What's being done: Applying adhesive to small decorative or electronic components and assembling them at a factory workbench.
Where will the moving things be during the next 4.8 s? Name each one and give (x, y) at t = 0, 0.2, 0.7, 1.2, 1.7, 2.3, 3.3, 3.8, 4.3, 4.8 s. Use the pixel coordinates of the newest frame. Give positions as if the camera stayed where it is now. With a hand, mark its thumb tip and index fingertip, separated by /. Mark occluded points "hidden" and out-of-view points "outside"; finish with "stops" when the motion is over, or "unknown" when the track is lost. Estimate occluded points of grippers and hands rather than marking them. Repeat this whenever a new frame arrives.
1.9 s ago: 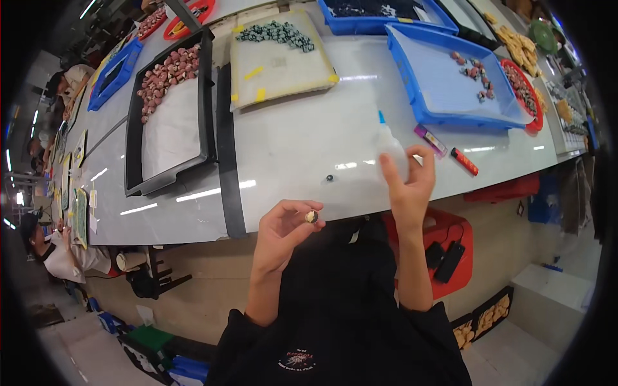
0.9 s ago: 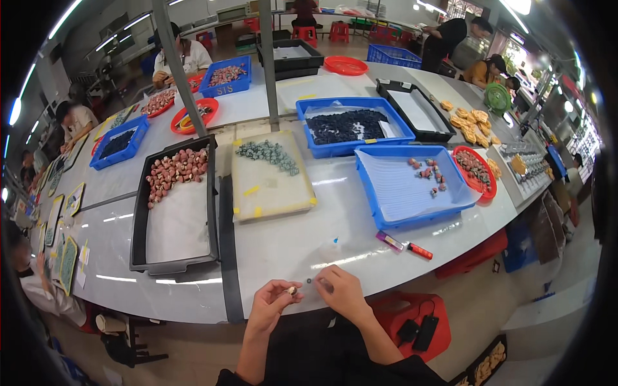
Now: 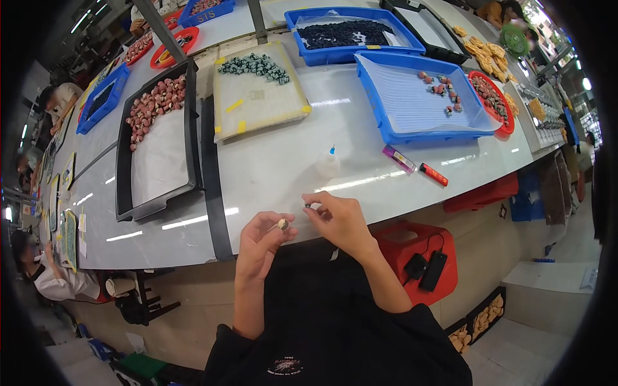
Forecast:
pink and cream figurine head: (283, 224) (290, 225) (304, 232) (317, 239) (324, 228) (331, 239) (434, 112) hidden hidden hidden
small dark green figurine body: (308, 206) (311, 221) (313, 231) (322, 235) (329, 238) (338, 246) (434, 117) hidden hidden hidden
left hand: (281, 231)/(281, 219) (286, 232)/(287, 221) (303, 237)/(307, 224) (314, 246)/(312, 230) (314, 223)/(322, 204) (319, 235)/(333, 215) (210, 172)/(220, 172) (182, 116)/(172, 108) (159, 105)/(158, 108) (225, 87)/(234, 81)
right hand: (309, 214)/(309, 203) (313, 227)/(310, 215) (319, 237)/(318, 229) (331, 247)/(330, 241) (327, 246)/(335, 218) (327, 255)/(333, 226) (424, 133)/(437, 114) (401, 203)/(398, 211) (383, 197)/(385, 208) (327, 172)/(346, 149)

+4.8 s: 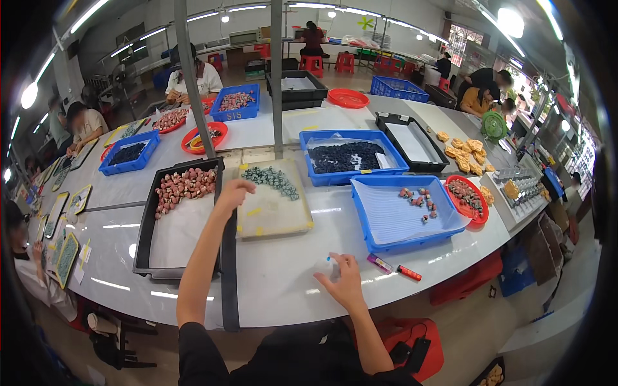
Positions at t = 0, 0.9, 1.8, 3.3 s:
translucent glue bottle with blue nozzle: (328, 269) (355, 282) (361, 278) (344, 313)
left hand: (245, 193)/(252, 190) (272, 196)/(272, 190) (286, 308)/(281, 295) (292, 302)/(287, 292)
right hand: (321, 274)/(336, 257) (342, 284)/(353, 276) (355, 283)/(358, 275) (339, 324)/(349, 307)

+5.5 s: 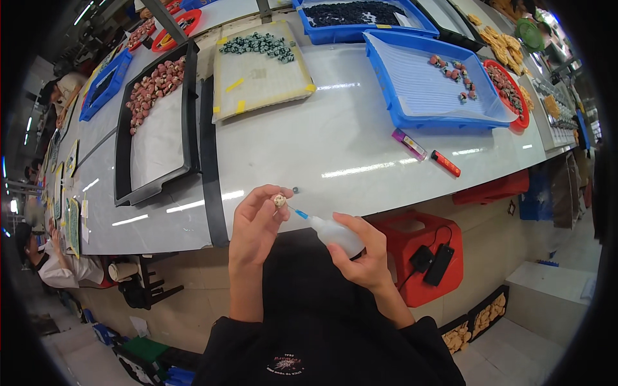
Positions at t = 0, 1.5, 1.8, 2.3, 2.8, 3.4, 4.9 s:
translucent glue bottle with blue nozzle: (335, 234) (345, 248) (347, 251) (352, 251) (357, 247) (357, 246) (344, 242)
pink and cream figurine head: (279, 201) (274, 233) (278, 233) (282, 231) (290, 231) (293, 232) (296, 231)
left hand: (270, 202)/(278, 190) (272, 241)/(269, 223) (275, 241)/(273, 221) (281, 241)/(281, 222) (286, 240)/(287, 219) (288, 240)/(290, 222) (291, 240)/(295, 220)
right hand: (333, 244)/(338, 216) (321, 250)/(347, 220) (325, 251)/(350, 223) (323, 254)/(351, 219) (329, 253)/(354, 221) (337, 250)/(358, 223) (332, 249)/(357, 220)

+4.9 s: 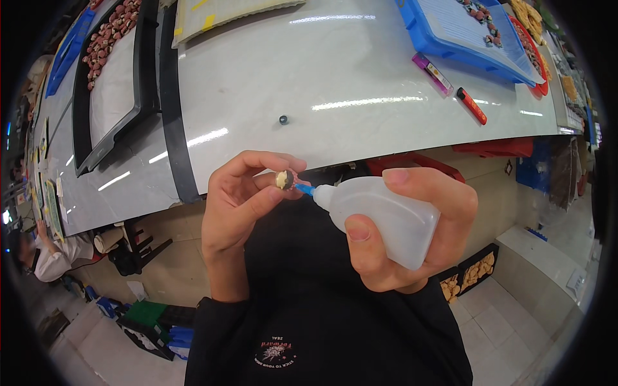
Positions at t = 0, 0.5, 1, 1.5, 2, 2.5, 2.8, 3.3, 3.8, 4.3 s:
translucent glue bottle with blue nozzle: (381, 216) (384, 218) (385, 218) (387, 216) (384, 218) (420, 157) (354, 85) (334, 78) stops
pink and cream figurine head: (285, 179) (285, 179) (285, 179) (285, 179) (286, 180) (265, 169) (251, 161) (247, 157) (270, 167) (307, 192)
small dark green figurine body: (283, 120) (283, 120) (283, 120) (283, 120) (283, 120) (283, 120) (283, 120) (283, 120) (293, 161) (318, 193)
left hand: (279, 193)/(283, 162) (280, 194)/(284, 164) (279, 194)/(281, 162) (277, 192)/(283, 162) (278, 192)/(284, 162) (260, 181)/(265, 156) (249, 172)/(252, 149) (249, 166)/(254, 142) (269, 176)/(275, 153) (305, 208)/(309, 179)
right hand: (349, 218)/(404, 173) (348, 219)/(408, 173) (348, 222)/(408, 173) (348, 221)/(405, 171) (348, 221)/(405, 174) (395, 158)/(444, 123) (336, 87)/(365, 67) (298, 134)/(292, 107) (305, 168)/(292, 148) (322, 203)/(329, 195)

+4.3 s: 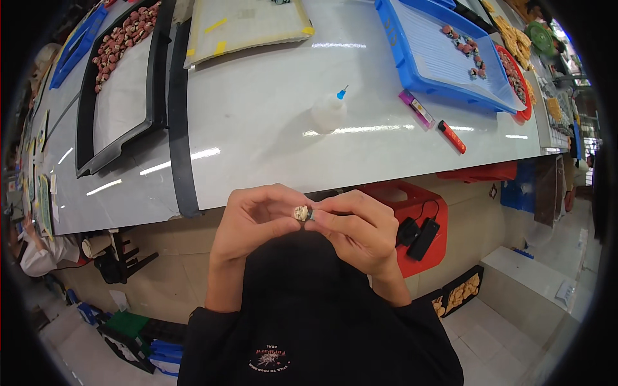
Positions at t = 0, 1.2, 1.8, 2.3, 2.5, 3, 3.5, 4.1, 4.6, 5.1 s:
pink and cream figurine head: (301, 213) (322, 234) (321, 238) (406, 144) (481, 70) hidden hidden hidden hidden hidden
small dark green figurine body: (311, 214) (319, 245) (320, 246) (402, 149) (484, 73) hidden hidden hidden hidden hidden
left hand: (298, 227)/(303, 202) (303, 238)/(295, 223) (308, 237)/(286, 233) (279, 197)/(284, 196) (187, 154)/(196, 149) (131, 84)/(120, 73) (154, 45)/(141, 39) (128, 20)/(134, 19) (226, 3)/(226, 0) (222, 10)/(222, 6)
right hand: (313, 223)/(320, 216) (300, 257)/(305, 207) (305, 247)/(312, 212) (387, 152)/(392, 123) (468, 91)/(452, 72) (318, 238)/(319, 233) (308, 224)/(318, 219) (295, 167)/(302, 158) (321, 159)/(329, 151) (334, 178)/(339, 171)

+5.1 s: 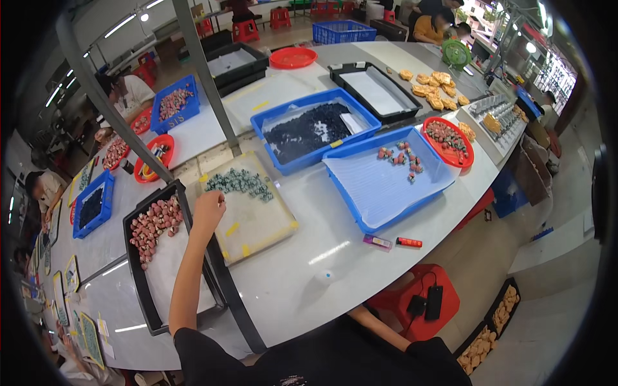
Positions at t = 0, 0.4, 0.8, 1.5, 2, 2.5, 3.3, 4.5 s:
translucent glue bottle with blue nozzle: (321, 283) (321, 283) (343, 268) (331, 310) (330, 309) (335, 299) (325, 304) (324, 314)
pink and cream figurine head: hidden hidden hidden (277, 297) (282, 295) (291, 302) (295, 308) (298, 309)
left hand: (224, 205)/(222, 200) (282, 293)/(284, 284) (284, 306)/(283, 291) (275, 300)/(277, 290) (281, 298)/(280, 287) (293, 307)/(291, 295) (293, 315)/(294, 301) (297, 315)/(296, 305)
right hand: (342, 296)/(344, 290) (354, 307)/(360, 303) (340, 274)/(342, 262) (323, 321)/(328, 297) (323, 319)/(325, 297) (327, 311)/(337, 285) (318, 310)/(327, 288) (316, 315)/(321, 303)

